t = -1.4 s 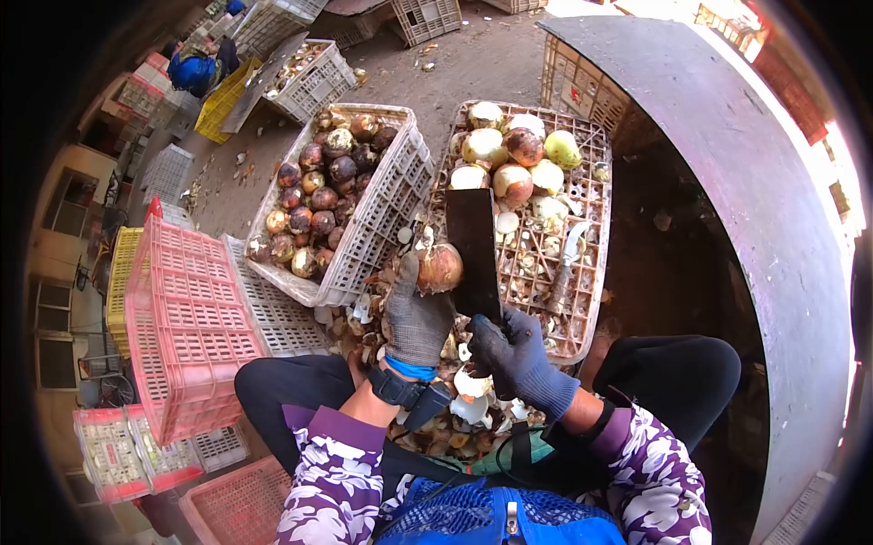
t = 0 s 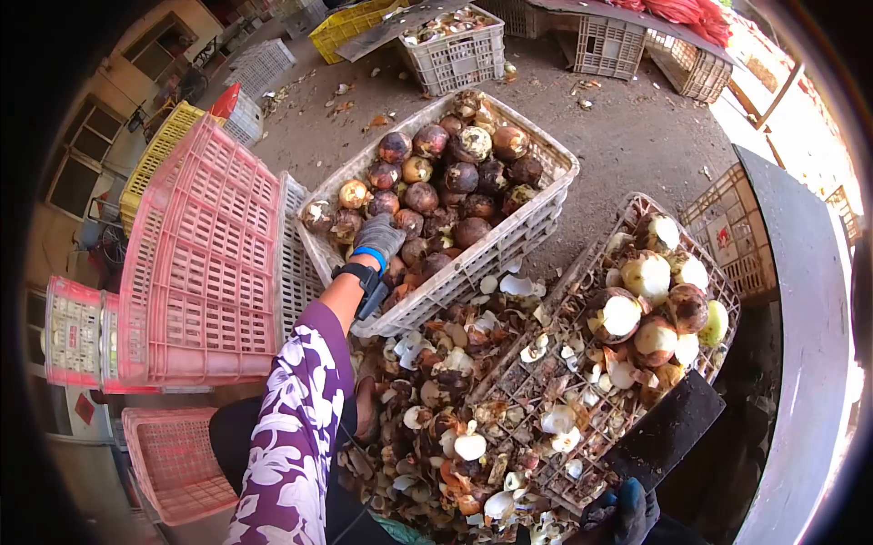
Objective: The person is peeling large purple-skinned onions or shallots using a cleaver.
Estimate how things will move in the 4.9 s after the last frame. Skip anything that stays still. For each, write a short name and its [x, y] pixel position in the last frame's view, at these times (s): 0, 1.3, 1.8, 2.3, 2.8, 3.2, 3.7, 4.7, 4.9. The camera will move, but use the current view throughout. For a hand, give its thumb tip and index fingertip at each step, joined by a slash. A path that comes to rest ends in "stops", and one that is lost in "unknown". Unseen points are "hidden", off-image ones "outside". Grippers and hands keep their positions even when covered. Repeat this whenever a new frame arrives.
black cleaver: [663, 433] [658, 436] [615, 468] [584, 477] [589, 469] [595, 463] [575, 426] [562, 436] [592, 431]
dark purple onion: hidden [458, 217] [540, 405] [549, 430] [552, 428] [554, 431] [541, 425] [540, 416] [549, 408]
left hand: [405, 234]/[392, 220] [467, 238]/[458, 196] [514, 430]/[571, 376] [541, 460]/[567, 393] [550, 461]/[568, 394] [547, 460]/[569, 394] [535, 451]/[549, 390] [533, 440]/[540, 376] [532, 442]/[533, 370]
right hand: [632, 482]/[625, 480] [620, 492]/[609, 502] [585, 525]/[575, 521] [560, 529]/[559, 528] [571, 525]/[574, 522] [576, 517]/[579, 518] [558, 480]/[565, 481] [540, 483]/[531, 485] [560, 480]/[550, 480]

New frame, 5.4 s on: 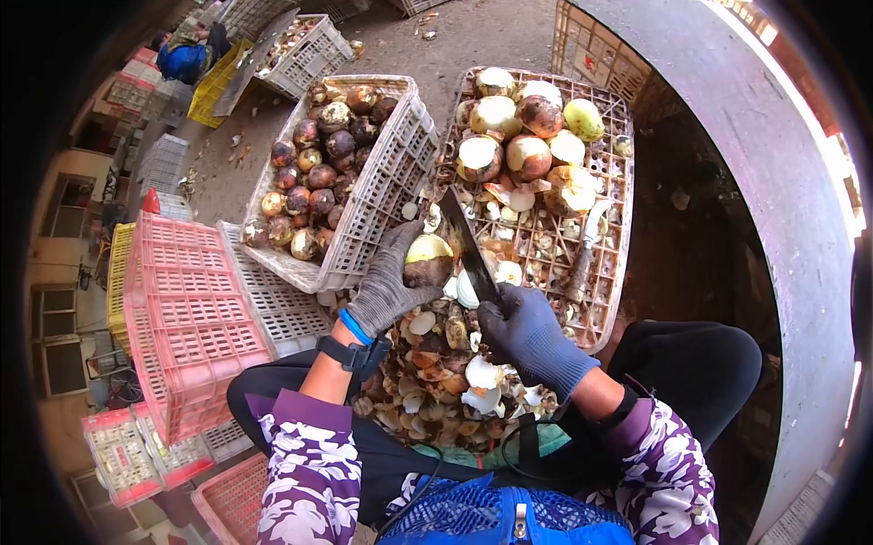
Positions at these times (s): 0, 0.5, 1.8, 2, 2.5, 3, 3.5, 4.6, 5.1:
black cleaver: [469, 249] [470, 238] [433, 242] [432, 249] [447, 239] [451, 246] [493, 217] [764, 241] [750, 235]
dark purple onion: [428, 262] [431, 265] [429, 274] [427, 278] [373, 250] [402, 248] [439, 234] [612, 155] [621, 152]
left hand: [437, 292]/[421, 223] [444, 296]/[417, 234] [443, 288]/[410, 237] [445, 293]/[410, 242] [330, 273]/[351, 227] [361, 260]/[396, 212] [393, 236]/[437, 215] [628, 176]/[632, 122] [642, 188]/[663, 143]
right hand: [481, 311]/[491, 313] [482, 312]/[495, 316] [451, 297]/[466, 298] [451, 302]/[464, 301] [454, 292]/[459, 297] [481, 321]/[476, 329] [475, 296]/[469, 294] [743, 276]/[727, 272] [734, 287]/[717, 273]

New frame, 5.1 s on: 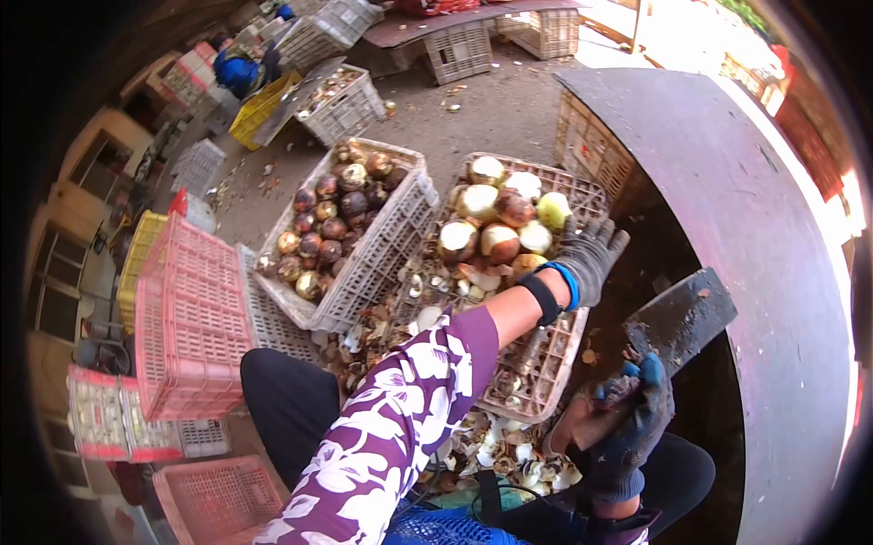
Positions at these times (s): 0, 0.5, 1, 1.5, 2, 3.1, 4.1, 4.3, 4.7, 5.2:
black cleaver: [677, 320] [530, 282] [508, 270] [490, 265] [467, 323] [445, 344] [420, 310] [416, 307] [414, 311] [418, 316]
reddish onion: hidden hidden hidden hidden [324, 285] [412, 329] [414, 330] [414, 331] [407, 334] [373, 324]
left hand: [596, 277]/[621, 235] [317, 250]/[314, 241] [335, 295]/[333, 277] [335, 292]/[330, 288] [328, 286]/[317, 278] [422, 355]/[409, 306] [424, 350]/[404, 305] [423, 351]/[403, 306] [421, 358]/[399, 311] [384, 355]/[364, 299]
right hand: [652, 368]/[639, 356] [524, 329]/[513, 334] [497, 310]/[497, 312] [471, 299]/[465, 311] [466, 362]/[481, 351] [450, 398]/[463, 403] [427, 356]/[439, 358] [424, 351]/[436, 352] [428, 356]/[435, 356] [422, 359]/[429, 360]

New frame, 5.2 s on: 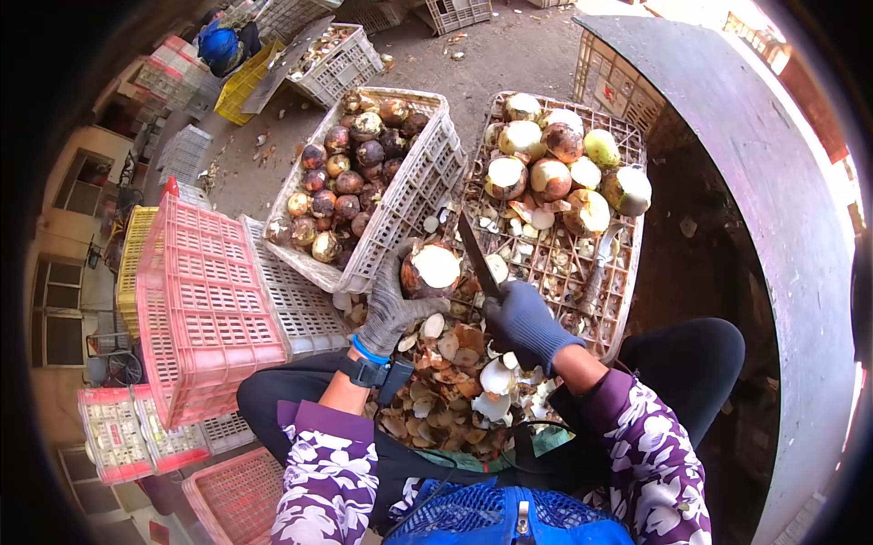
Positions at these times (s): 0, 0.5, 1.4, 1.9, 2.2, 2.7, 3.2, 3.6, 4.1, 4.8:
black cleaver: [477, 259] [491, 271] [487, 285] [459, 253] [451, 252] [452, 252] [451, 270] [473, 257] [616, 232] [611, 215]
reddish onion: [430, 271] [452, 267] [444, 279] [445, 278] [444, 280] [384, 272] [393, 269] [432, 269] [448, 235] [540, 226]
left hand: [448, 305]/[414, 245] [462, 296]/[433, 233] [454, 302]/[437, 253] [456, 304]/[437, 248] [451, 304]/[431, 254] [395, 296]/[377, 243] [393, 289]/[393, 235] [410, 262]/[420, 246] [457, 236]/[447, 219] [542, 259]/[514, 190]
right hand: [488, 306]/[492, 307] [498, 321]/[507, 329] [505, 333]/[514, 348] [468, 298]/[481, 303] [467, 301]/[477, 304] [463, 301]/[462, 307] [487, 338]/[486, 345] [481, 326]/[479, 335] [598, 293]/[586, 295] [598, 276]/[591, 285]

